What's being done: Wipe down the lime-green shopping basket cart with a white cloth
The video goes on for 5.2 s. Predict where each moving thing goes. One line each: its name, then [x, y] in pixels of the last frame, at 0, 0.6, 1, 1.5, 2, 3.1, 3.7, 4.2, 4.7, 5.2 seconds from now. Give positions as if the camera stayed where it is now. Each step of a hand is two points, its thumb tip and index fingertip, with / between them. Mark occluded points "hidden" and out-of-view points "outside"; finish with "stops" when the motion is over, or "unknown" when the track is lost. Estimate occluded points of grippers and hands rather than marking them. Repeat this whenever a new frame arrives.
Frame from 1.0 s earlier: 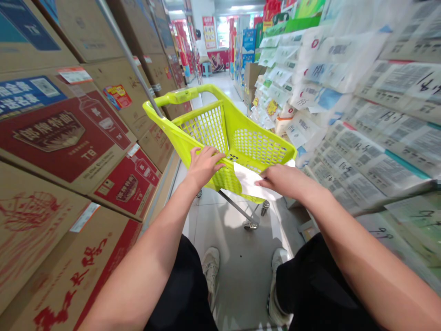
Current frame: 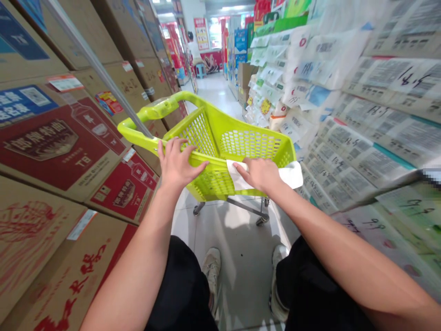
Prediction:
lime-green shopping basket cart: [220, 150] [222, 151] [224, 149] [216, 151] [211, 150] stops
white cloth: [265, 175] [262, 171] [250, 169] [264, 165] [243, 166] [254, 166] [247, 164] [261, 164] [244, 166] [248, 161]
left hand: [205, 162]/[198, 151] [217, 161]/[203, 155] [219, 161]/[207, 155] [216, 158]/[202, 154] [214, 162]/[203, 156] [211, 161]/[205, 151] stops
right hand: [235, 164]/[247, 167] [250, 160]/[261, 168] [236, 159]/[246, 165] [262, 153]/[269, 161] [225, 157]/[233, 156] [239, 154]/[246, 154] [221, 158]/[229, 157] [247, 156]/[257, 160] [227, 155]/[236, 161] [240, 159]/[238, 156]

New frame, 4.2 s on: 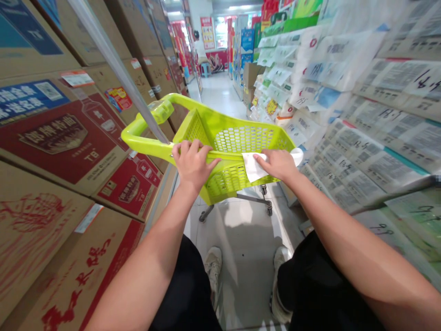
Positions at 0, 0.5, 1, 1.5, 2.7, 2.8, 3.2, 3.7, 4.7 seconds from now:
white cloth: [267, 165] [251, 166] [256, 161] [252, 164] [244, 167] [239, 166] [246, 167] [267, 166] [269, 169]
left hand: [218, 158]/[211, 152] [216, 158]/[210, 152] [218, 158]/[212, 151] [217, 158]/[213, 152] [209, 145]/[212, 143] [210, 147]/[214, 142] [216, 151]/[213, 155] [216, 152]/[213, 158] [215, 152]/[216, 159]
right hand: [254, 156]/[263, 160] [234, 155]/[242, 160] [247, 159]/[245, 155] [227, 155]/[234, 157] [259, 163]/[265, 163] [254, 159]/[258, 159] [224, 153]/[232, 156] [264, 151]/[268, 158] [264, 156]/[267, 163]

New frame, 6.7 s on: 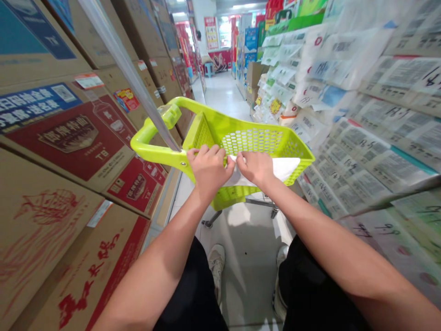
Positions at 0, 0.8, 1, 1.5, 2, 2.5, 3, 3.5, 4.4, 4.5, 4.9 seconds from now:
white cloth: [262, 169] [273, 167] [256, 170] [272, 165] [256, 165] [272, 161] [264, 166] [255, 166] [256, 162] [253, 163] [269, 160]
left hand: [227, 158]/[225, 163] [221, 155]/[221, 160] [225, 157]/[223, 162] [215, 155]/[217, 159] [231, 159]/[229, 161] [224, 156]/[221, 157] [217, 157]/[217, 159] [227, 157]/[225, 160] [225, 155]/[225, 141] [225, 156]/[226, 142] [218, 153]/[222, 144]
right hand: [240, 154]/[244, 162] [259, 153]/[262, 158] [234, 154]/[237, 162] [270, 150]/[273, 157] [232, 151]/[235, 159] [267, 149]/[270, 155] [255, 147]/[260, 157] [235, 158]/[239, 158] [233, 156]/[235, 156] [226, 156]/[228, 157] [255, 152]/[261, 155]

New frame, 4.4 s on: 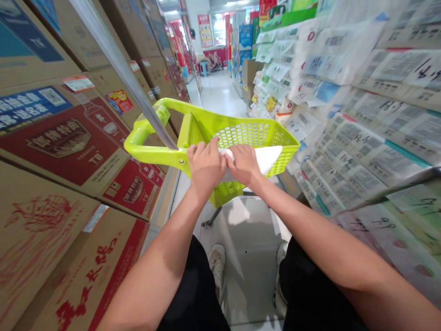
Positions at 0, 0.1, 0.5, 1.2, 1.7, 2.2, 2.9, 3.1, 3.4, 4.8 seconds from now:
lime-green shopping basket cart: [219, 151] [221, 151] [215, 149] [214, 149] [220, 147] [228, 140] [237, 137] [236, 138] [236, 141] [252, 143]
white cloth: [252, 160] [248, 162] [265, 158] [243, 154] [237, 155] [281, 129] [279, 136] [274, 137] [290, 138] [284, 141]
left hand: [220, 154]/[219, 140] [220, 155]/[220, 141] [212, 153]/[216, 143] [149, 147]/[165, 135] [180, 153]/[181, 144] [211, 154]/[200, 130] [206, 145]/[195, 121] [206, 144]/[192, 122] [215, 149]/[201, 127] [239, 155]/[227, 133]
right hand: [228, 155]/[231, 155] [221, 155]/[224, 156] [251, 151]/[257, 153] [238, 150]/[230, 143] [229, 143]/[218, 138] [304, 118]/[277, 121] [293, 115]/[281, 119] [289, 124]/[279, 117] [270, 124]/[266, 123] [248, 136]/[256, 144]

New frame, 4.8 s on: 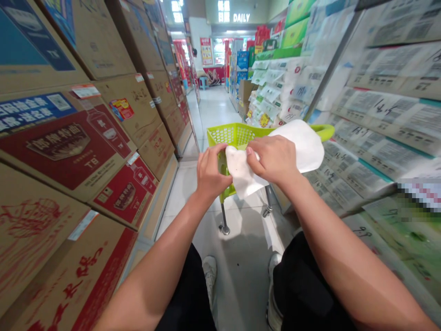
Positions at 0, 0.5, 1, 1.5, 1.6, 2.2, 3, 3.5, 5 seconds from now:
lime-green shopping basket cart: [248, 156] [244, 156] [240, 160] [243, 161] [245, 163] [253, 162] [254, 162] [259, 163] [249, 155]
white cloth: [276, 156] [285, 151] [285, 149] [311, 161] [312, 160] [292, 164] [270, 175] [251, 177] [244, 174]
left hand: [236, 166]/[227, 146] [228, 164]/[223, 141] [220, 165]/[220, 155] [220, 174]/[220, 166] [220, 175]/[219, 170] [233, 168]/[229, 151] [225, 170]/[225, 169] [205, 171]/[195, 177] [213, 170]/[203, 182]
right hand: [246, 150]/[251, 157] [277, 142]/[275, 157] [281, 136]/[278, 144] [246, 161]/[255, 151] [254, 163]/[265, 157] [241, 158]/[247, 151] [240, 162]/[247, 159] [215, 177]/[230, 176] [227, 168]/[232, 170]

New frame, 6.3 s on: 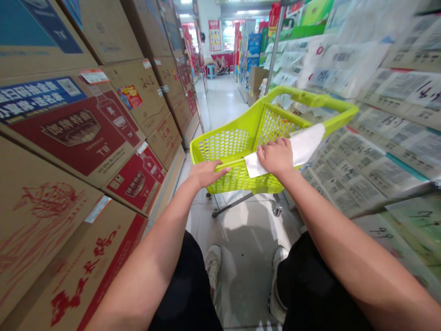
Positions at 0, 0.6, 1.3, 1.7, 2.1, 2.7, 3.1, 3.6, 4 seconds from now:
white cloth: [286, 151] [288, 150] [289, 150] [266, 158] [263, 160] [257, 163] [248, 167] [269, 156] [265, 157]
right hand: [257, 149]/[262, 153] [262, 145]/[265, 152] [262, 146]/[265, 152] [247, 156]/[252, 158] [236, 164]/[241, 161] [241, 160]/[243, 162] [261, 148]/[262, 153] [245, 154]/[248, 159] [229, 167]/[233, 163]

